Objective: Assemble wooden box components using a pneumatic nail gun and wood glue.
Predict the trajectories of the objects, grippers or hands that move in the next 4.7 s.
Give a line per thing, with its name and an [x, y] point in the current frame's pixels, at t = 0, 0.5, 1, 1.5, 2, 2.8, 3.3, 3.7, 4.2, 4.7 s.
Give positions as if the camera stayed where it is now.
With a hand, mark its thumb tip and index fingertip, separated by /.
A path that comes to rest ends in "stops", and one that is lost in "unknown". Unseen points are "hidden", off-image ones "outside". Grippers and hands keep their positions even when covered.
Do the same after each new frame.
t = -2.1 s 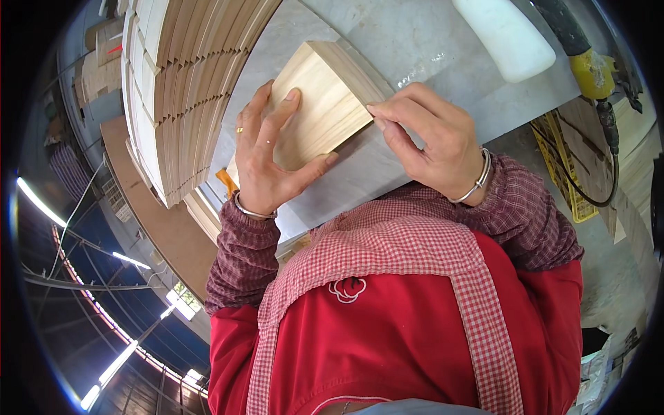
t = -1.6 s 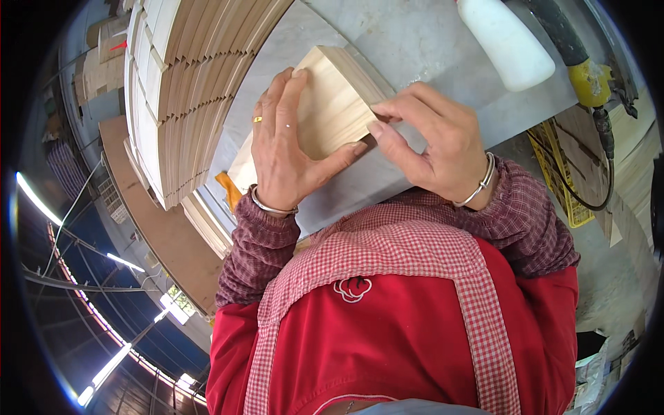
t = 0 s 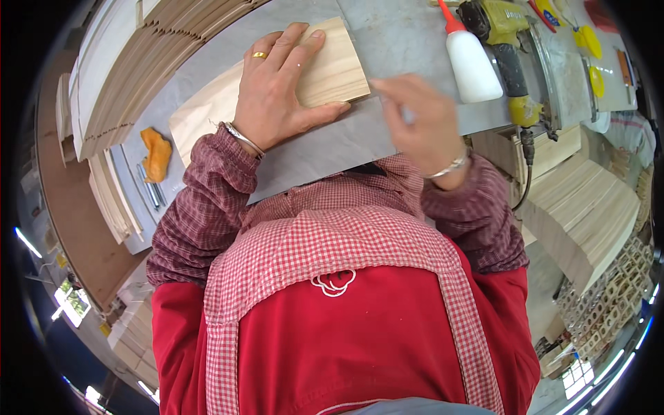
light wooden box with curved sides: [268, 93] [260, 96] [256, 98] stops
yellow-green pneumatic nail gun: [506, 54] [516, 41] [519, 30] outside outside [432, 15] [448, 40] [452, 44] [442, 16] [430, 1]
left hand: [340, 103]/[326, 37] [349, 91]/[330, 30] [352, 88]/[329, 31] [355, 90]/[333, 32] [357, 91]/[334, 34] [356, 89]/[331, 34] [353, 87]/[330, 35] [350, 89]/[326, 36] stops
right hand: [398, 98]/[388, 75] [505, 57]/[524, 41] [511, 60]/[517, 58] [424, 37]/[431, 28] [436, 47]/[438, 31] [445, 63]/[447, 39] [460, 98]/[461, 69] [463, 103]/[461, 70] [453, 64]/[451, 41] [441, 41]/[456, 50]

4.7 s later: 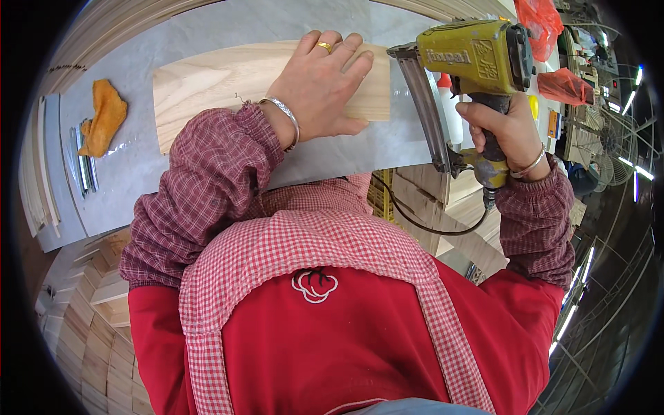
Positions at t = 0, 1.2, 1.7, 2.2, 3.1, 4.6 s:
light wooden box with curved sides: [268, 86] [268, 86] [271, 86] [233, 58] stops
yellow-green pneumatic nail gun: [475, 83] [472, 104] [475, 117] [516, 107] [555, 115] [517, 110]
silver strip of nails: hidden hidden hidden hidden [79, 124] [473, 46]
left hand: [355, 111]/[367, 55] [356, 109]/[365, 57] [357, 107]/[364, 59] [414, 133]/[408, 69] [76, 127]/[74, 126] [472, 43]/[455, 41]
right hand: [465, 108]/[468, 115] [464, 141]/[463, 121] [465, 151]/[465, 128] [509, 121]/[509, 131] [570, 116]/[568, 129] [519, 102]/[518, 96]

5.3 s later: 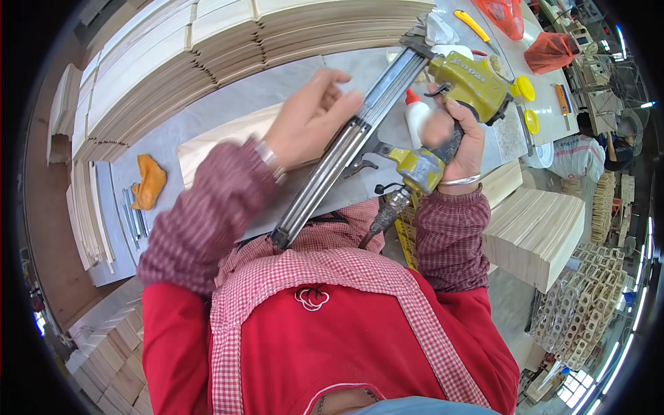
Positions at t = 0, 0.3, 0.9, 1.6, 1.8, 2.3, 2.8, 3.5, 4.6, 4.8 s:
light wooden box with curved sides: [254, 135] [254, 135] [251, 144] [255, 143] [233, 164] [222, 176] [220, 178] hidden hidden [222, 177]
yellow-green pneumatic nail gun: [451, 112] [446, 113] [452, 112] [450, 139] [436, 149] [387, 139] [372, 115] [370, 124] [381, 151] [383, 151]
left hand: [354, 108]/[344, 90] [292, 194]/[293, 188] [338, 121]/[317, 86] [316, 153]/[309, 101] [285, 176]/[282, 123] [281, 188]/[273, 136] [280, 192]/[275, 136] unknown
right hand: [453, 105]/[448, 100] [455, 102]/[444, 90] [451, 107]/[452, 111] [436, 162]/[436, 162] [422, 182]/[420, 176] [382, 179]/[378, 144] [376, 152]/[371, 114] [382, 148]/[369, 123] [392, 185]/[368, 164] [398, 186]/[373, 162]

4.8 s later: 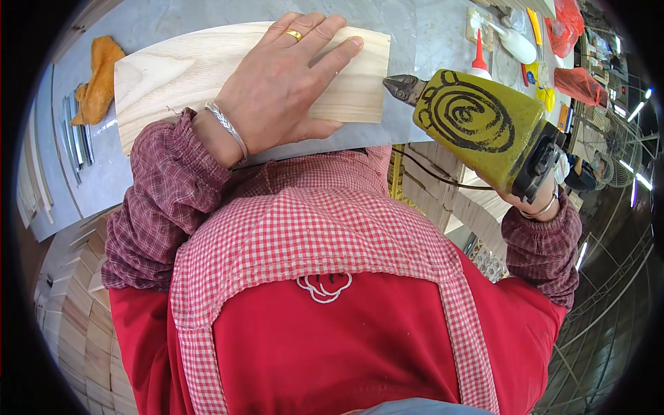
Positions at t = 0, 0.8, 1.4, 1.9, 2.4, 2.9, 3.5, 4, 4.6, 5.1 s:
light wooden box with curved sides: [249, 79] [246, 77] [244, 76] [242, 65] [242, 63] [269, 52] [292, 41] [316, 41] [320, 33] [344, 77]
yellow-green pneumatic nail gun: [482, 133] [485, 140] [483, 142] [473, 135] [477, 137] [490, 136] [489, 119] [478, 128] [480, 121] [492, 108]
right hand: [477, 170]/[472, 140] [477, 174]/[477, 146] [461, 186]/[471, 159] [456, 177]/[459, 159] [452, 175]/[454, 177] [476, 164]/[474, 161] [469, 169]/[466, 137] [450, 170]/[447, 168] [448, 166]/[447, 160] [467, 144]/[469, 126]

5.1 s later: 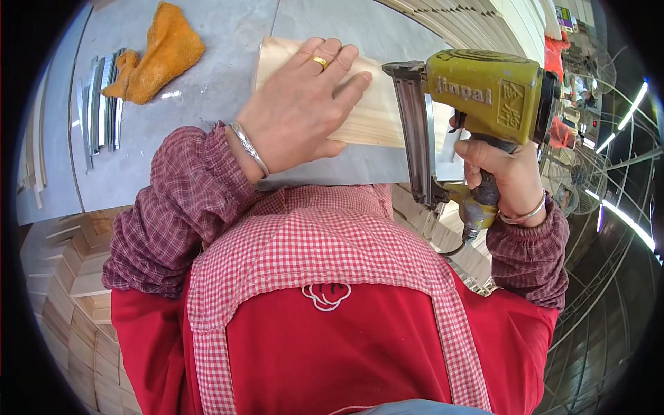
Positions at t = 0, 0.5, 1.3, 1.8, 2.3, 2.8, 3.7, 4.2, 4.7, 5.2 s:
light wooden box with curved sides: [361, 99] [357, 107] [358, 124] [379, 140] [379, 135] [373, 138] [373, 124] [369, 115] [379, 115] [363, 116]
yellow-green pneumatic nail gun: [479, 116] [475, 116] [464, 115] [451, 127] [449, 119] [449, 130] [451, 140] [446, 128] [493, 154] [518, 166]
left hand: [332, 131]/[367, 72] [332, 139]/[367, 79] [353, 169]/[366, 147] [377, 192]/[388, 173] [377, 187]/[388, 168] [376, 187]/[384, 170] [373, 213]/[371, 189] [371, 199]/[369, 184] [329, 87]/[331, 74] [225, 76]/[221, 63]
right hand: [463, 146]/[463, 134] [459, 154]/[455, 131] [456, 150]/[462, 147] [448, 152]/[452, 150] [446, 162]/[447, 124] [457, 178]/[442, 141] [466, 182]/[443, 168] [456, 172]/[434, 154] [487, 175]/[488, 165] [506, 170]/[505, 178]

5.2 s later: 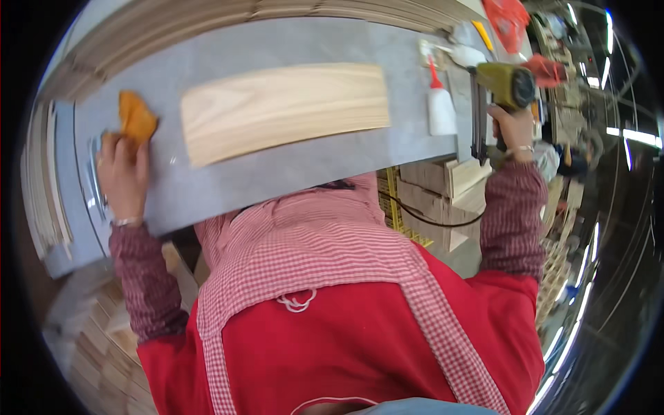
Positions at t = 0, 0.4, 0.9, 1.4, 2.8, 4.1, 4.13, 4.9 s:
light wooden box with curved sides: [285, 109] [259, 127] [249, 148] [268, 126] [220, 352] [201, 333] [191, 331] hidden
yellow-green pneumatic nail gun: [503, 99] [503, 101] [489, 96] [480, 79] stops
left hand: [139, 149]/[131, 141] [226, 207]/[206, 106] [235, 224]/[227, 170] [267, 179]/[277, 132] [243, 377]/[241, 372] [195, 358]/[190, 364] [183, 355]/[176, 361] unknown
right hand: [491, 108]/[494, 118] [493, 113]/[503, 112] [481, 102]/[501, 97] [430, 129]/[418, 100] [148, 57]/[133, 46] [189, 48]/[184, 42] [195, 38]/[191, 33] outside

